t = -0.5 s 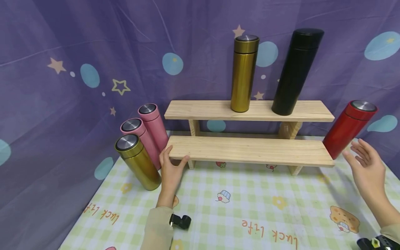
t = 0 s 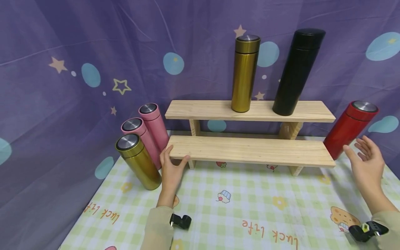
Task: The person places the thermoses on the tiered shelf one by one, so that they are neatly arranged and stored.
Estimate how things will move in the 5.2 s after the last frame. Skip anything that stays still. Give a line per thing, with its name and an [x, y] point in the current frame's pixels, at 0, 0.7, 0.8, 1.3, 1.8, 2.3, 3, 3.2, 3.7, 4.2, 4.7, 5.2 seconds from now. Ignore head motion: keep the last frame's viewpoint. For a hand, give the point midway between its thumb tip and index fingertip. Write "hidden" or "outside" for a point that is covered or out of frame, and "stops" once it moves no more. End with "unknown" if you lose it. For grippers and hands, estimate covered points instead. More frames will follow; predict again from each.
red thermos: [350, 129] [350, 129] [350, 129] [349, 129] [350, 129] [362, 131] [376, 130] [375, 128] [364, 127] [350, 126] [320, 127] [298, 124]
right hand: [351, 141] [347, 132] [346, 131] [342, 129] [342, 129] [355, 130] [373, 130] [371, 129] [360, 127] [342, 126] [314, 127] [293, 124]

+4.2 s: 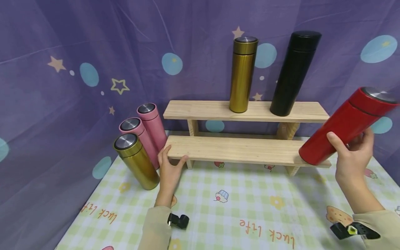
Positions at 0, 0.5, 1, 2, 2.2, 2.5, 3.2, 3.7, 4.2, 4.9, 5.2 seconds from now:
red thermos: [344, 126] [316, 127] [295, 125] [262, 122] [256, 123] [251, 121] [242, 116] [234, 105] [229, 93] [218, 84] [214, 81]
right hand: [337, 127] [311, 127] [290, 124] [258, 121] [251, 121] [246, 119] [238, 114] [229, 102] [224, 91] [213, 81] [210, 78]

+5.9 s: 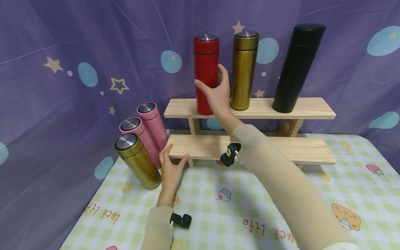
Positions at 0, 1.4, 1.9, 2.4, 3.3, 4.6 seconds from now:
right hand: [202, 71] [200, 70] [200, 71] [206, 83] [221, 110] [269, 138]

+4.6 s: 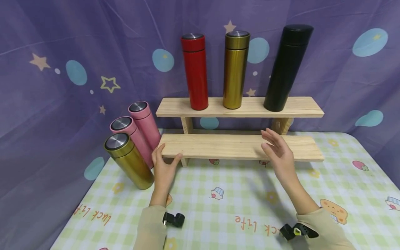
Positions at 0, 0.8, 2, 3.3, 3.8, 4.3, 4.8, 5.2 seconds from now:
right hand: [260, 136] [294, 133] [316, 140] [308, 146] stops

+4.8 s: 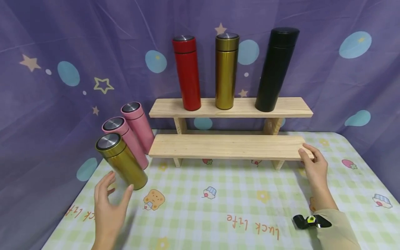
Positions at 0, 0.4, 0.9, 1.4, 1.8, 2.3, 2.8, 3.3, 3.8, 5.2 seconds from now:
gold thermos: [122, 161] [122, 161] [122, 161] [121, 161] [122, 161] [122, 161] [122, 161] [130, 160] [143, 158] [195, 149]
left hand: [119, 180] [115, 172] [116, 164] [118, 161] [118, 161] [120, 161] [120, 161] [128, 162] [140, 161] [191, 150]

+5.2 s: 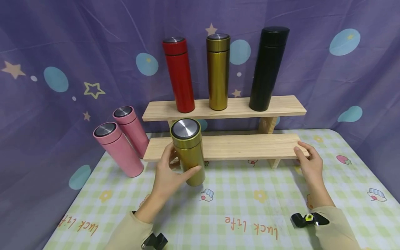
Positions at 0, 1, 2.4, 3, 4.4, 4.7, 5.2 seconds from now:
gold thermos: [190, 152] [219, 135] [252, 116] [264, 113] [267, 117] stops
left hand: [185, 153] [214, 137] [246, 117] [258, 114] [262, 116] stops

